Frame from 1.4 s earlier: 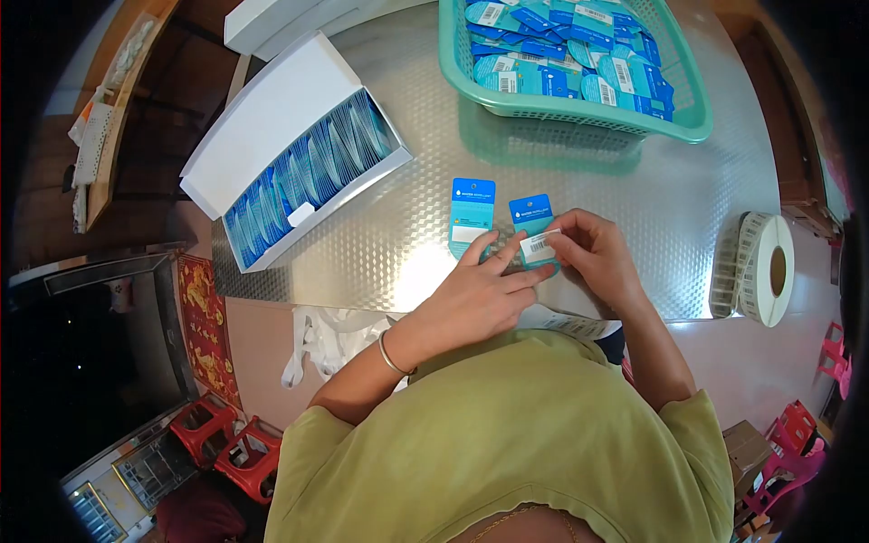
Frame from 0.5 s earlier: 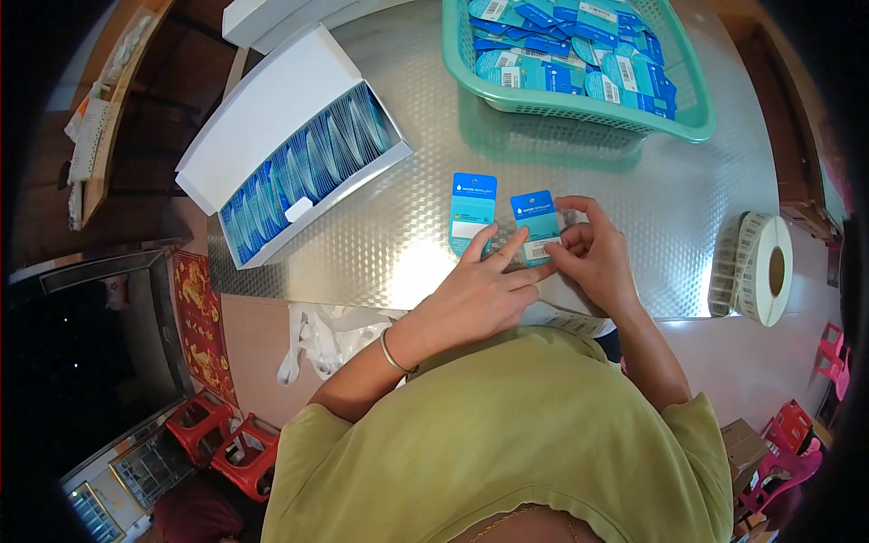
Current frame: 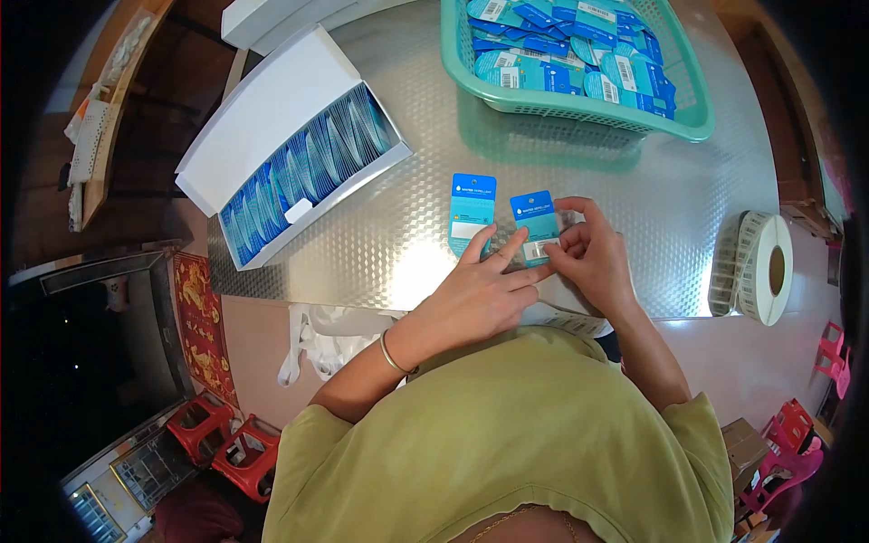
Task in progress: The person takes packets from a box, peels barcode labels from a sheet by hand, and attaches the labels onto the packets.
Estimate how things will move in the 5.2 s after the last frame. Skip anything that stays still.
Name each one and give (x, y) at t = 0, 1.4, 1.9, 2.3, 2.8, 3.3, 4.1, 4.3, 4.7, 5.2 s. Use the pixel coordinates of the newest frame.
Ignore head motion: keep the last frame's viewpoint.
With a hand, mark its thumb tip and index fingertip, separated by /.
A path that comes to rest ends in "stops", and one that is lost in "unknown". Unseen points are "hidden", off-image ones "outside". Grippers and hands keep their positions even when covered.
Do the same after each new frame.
blue and teal packet: (538, 228) (543, 251) outside outside outside outside hidden hidden hidden hidden
white barcode label: (540, 248) hidden outside outside outside outside hidden hidden hidden hidden
long strip of barcode labels: (568, 322) (568, 322) (568, 322) (568, 322) (568, 322) (568, 322) (537, 291) (530, 274) (516, 242) (524, 242)
left hand: (516, 307)/(517, 300) (524, 315)/(518, 304) (529, 318)/(520, 311) (529, 316)/(526, 310) (529, 317)/(525, 309) (530, 320)/(530, 312) (538, 414)/(539, 375) unknown
right hand: (549, 247)/(557, 206) (546, 252)/(521, 206) unknown

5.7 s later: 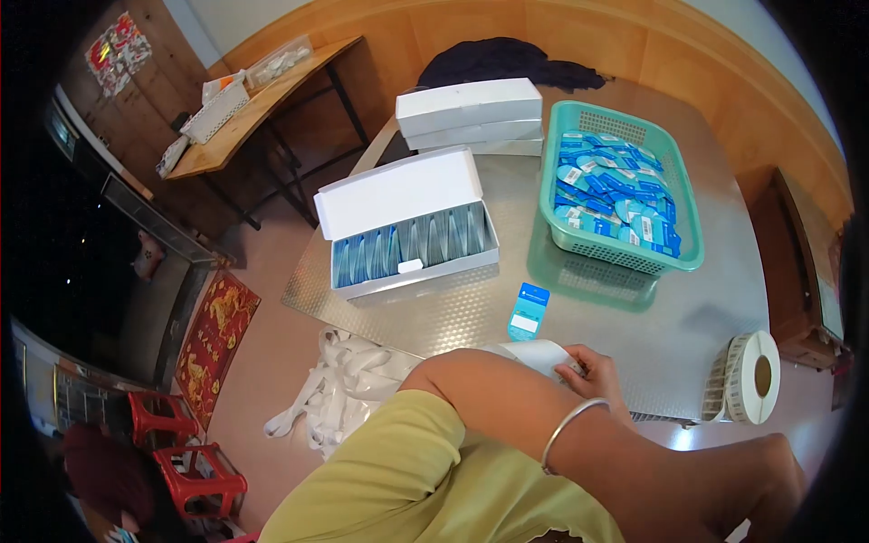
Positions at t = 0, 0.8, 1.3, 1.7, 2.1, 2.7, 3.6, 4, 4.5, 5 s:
blue and teal packet: (528, 312) (528, 312) (528, 312) (528, 312) (540, 320) (574, 338) (574, 338) (577, 334) (583, 336) (584, 335)
white barcode label: hidden hidden hidden hidden hidden (566, 389) (587, 349) (585, 334) (590, 340) (591, 331)
long strip of barcode labels: (543, 358) (549, 364) (560, 418) (543, 424) (555, 420) (576, 392) (575, 383) (593, 382) stops
right hand: (555, 369)/(558, 353) (558, 367)/(560, 355) (549, 400)/(550, 381) (540, 393)/(539, 379) (533, 372)/(539, 321) (579, 384)/(569, 353) (597, 346)/(593, 341) (595, 331)/(594, 333) (595, 339)/(597, 332) (598, 330)/(596, 321)

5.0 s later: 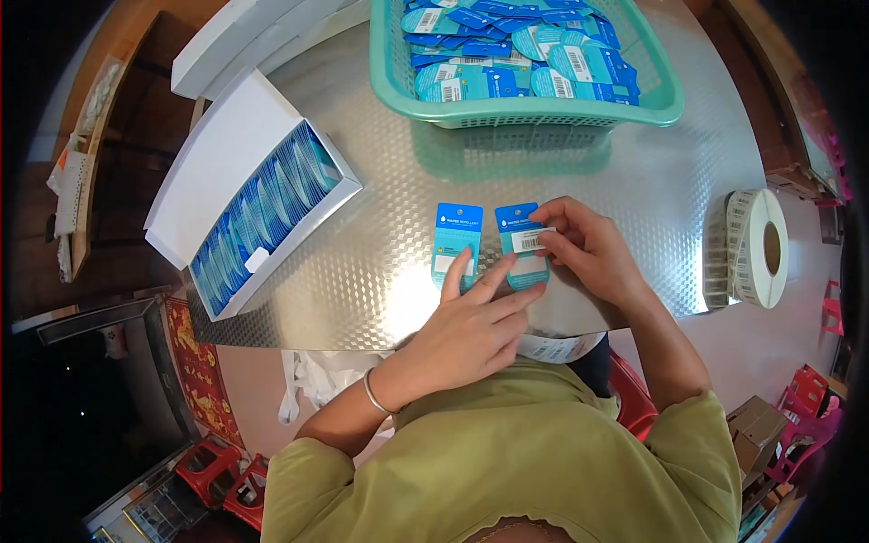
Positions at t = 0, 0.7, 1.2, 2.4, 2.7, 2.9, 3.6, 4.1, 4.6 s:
blue and teal packet: (523, 244) (523, 245) (524, 245) (523, 245) (524, 243) (524, 245) (543, 277) outside outside
blue and teal packet: (456, 246) (456, 246) (456, 246) (456, 246) (456, 246) (456, 246) (456, 246) (456, 249) (520, 286)
white barcode label: (531, 240) (533, 267) (532, 267) (531, 265) (530, 265) (532, 264) (545, 298) outside outside
right hand: (541, 237)/(536, 222) (541, 265)/(535, 227) (539, 265)/(535, 225) (531, 265)/(532, 220) (535, 258)/(545, 198) (556, 246)/(559, 194) (562, 261)/(534, 223) (488, 273)/(454, 233) (532, 296)/(511, 263)

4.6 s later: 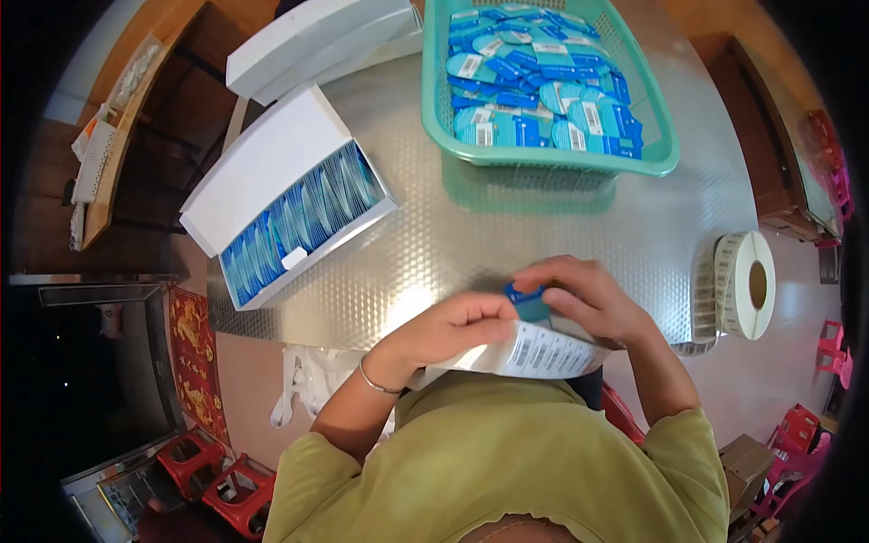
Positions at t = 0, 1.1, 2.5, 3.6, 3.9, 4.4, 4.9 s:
blue and teal packet: (528, 304) (549, 328) (531, 284) stops
white barcode label: (523, 350) (564, 313) (535, 274) (538, 299) stops
left hand: (509, 330)/(515, 339) (511, 339)/(519, 346) (514, 354)/(506, 348) (510, 354)/(509, 344) (506, 354)/(508, 345) (505, 357)/(510, 345) (514, 352)/(511, 343)
right hand: (539, 311)/(523, 284) (580, 304)/(579, 299) (544, 266)/(543, 264) (546, 295)/(548, 259) stops

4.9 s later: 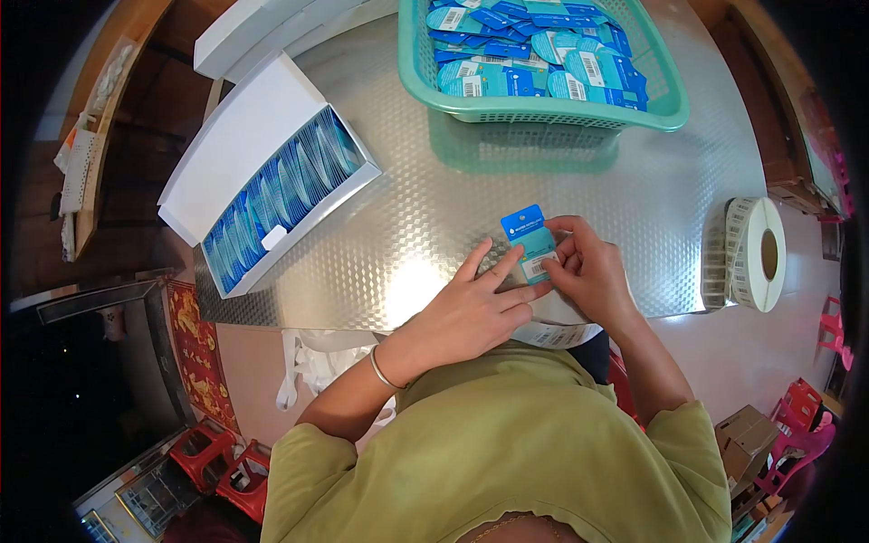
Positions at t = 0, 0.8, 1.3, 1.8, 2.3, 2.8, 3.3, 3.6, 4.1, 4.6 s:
blue and teal packet: (532, 244) (532, 247) (532, 247) (532, 258) (550, 202) outside hidden hidden hidden hidden
white barcode label: (539, 265) (540, 264) (539, 266) (540, 268) (536, 219) hidden hidden hidden hidden hidden
long strip of barcode labels: (554, 334) (554, 334) (554, 334) (554, 334) (538, 342) (549, 341) (527, 366) (509, 370) (498, 365) (499, 357)
left hand: (516, 324)/(513, 314) (513, 327)/(509, 318) (513, 327)/(509, 318) (503, 333)/(501, 325) (473, 349)/(460, 341) (478, 338)/(477, 333) (500, 371)/(501, 355) (482, 373)/(479, 368) (440, 361)/(434, 349) (313, 221)/(303, 205)
right hand: (546, 263)/(550, 226) (563, 249)/(566, 210) (554, 257)/(544, 202) (547, 277)/(509, 222) (567, 193)/(558, 148) unknown

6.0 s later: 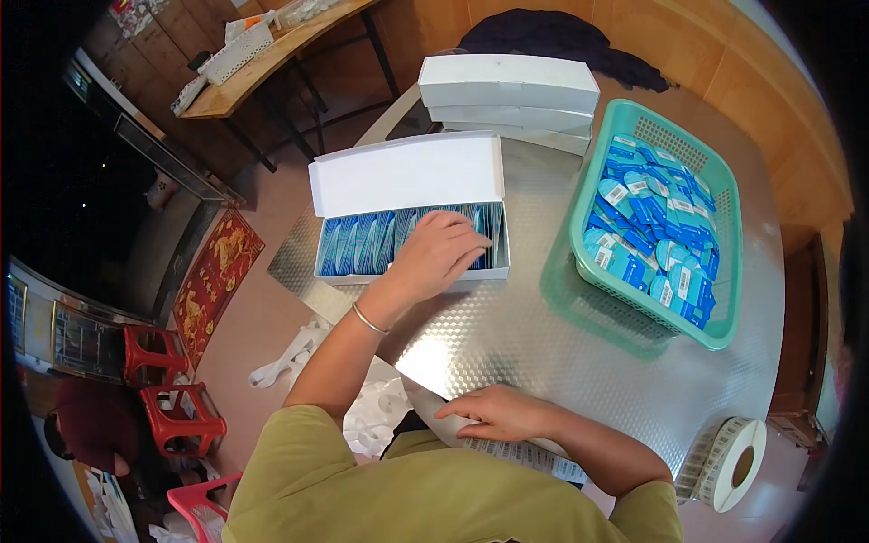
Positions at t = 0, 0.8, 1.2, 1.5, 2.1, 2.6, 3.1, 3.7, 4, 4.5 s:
long strip of barcode labels: (516, 453) (518, 453) (522, 455) (518, 454) (499, 463) (494, 463) (485, 457) (513, 462) stops
bunch of blue and teal packets: (489, 236) (490, 232) (493, 233) (484, 219) (530, 346) (539, 350) (556, 361) stops
left hand: (478, 260)/(484, 246) (477, 247)/(495, 241) (485, 246)/(491, 244) (468, 237)/(476, 231) (499, 360)/(520, 356) (517, 408)/(552, 377) (525, 397)/(554, 379) (492, 456)/(517, 424) (496, 446)/(505, 437) (514, 444)/(515, 447)
right hand: (458, 435)/(438, 414) (459, 435)/(440, 413) (460, 435)/(441, 413) (458, 435)/(440, 413) (466, 451)/(451, 432) (467, 447)/(455, 431) (465, 448)/(455, 429) (508, 448)/(505, 421) (521, 455)/(513, 433) (531, 447)/(523, 434)

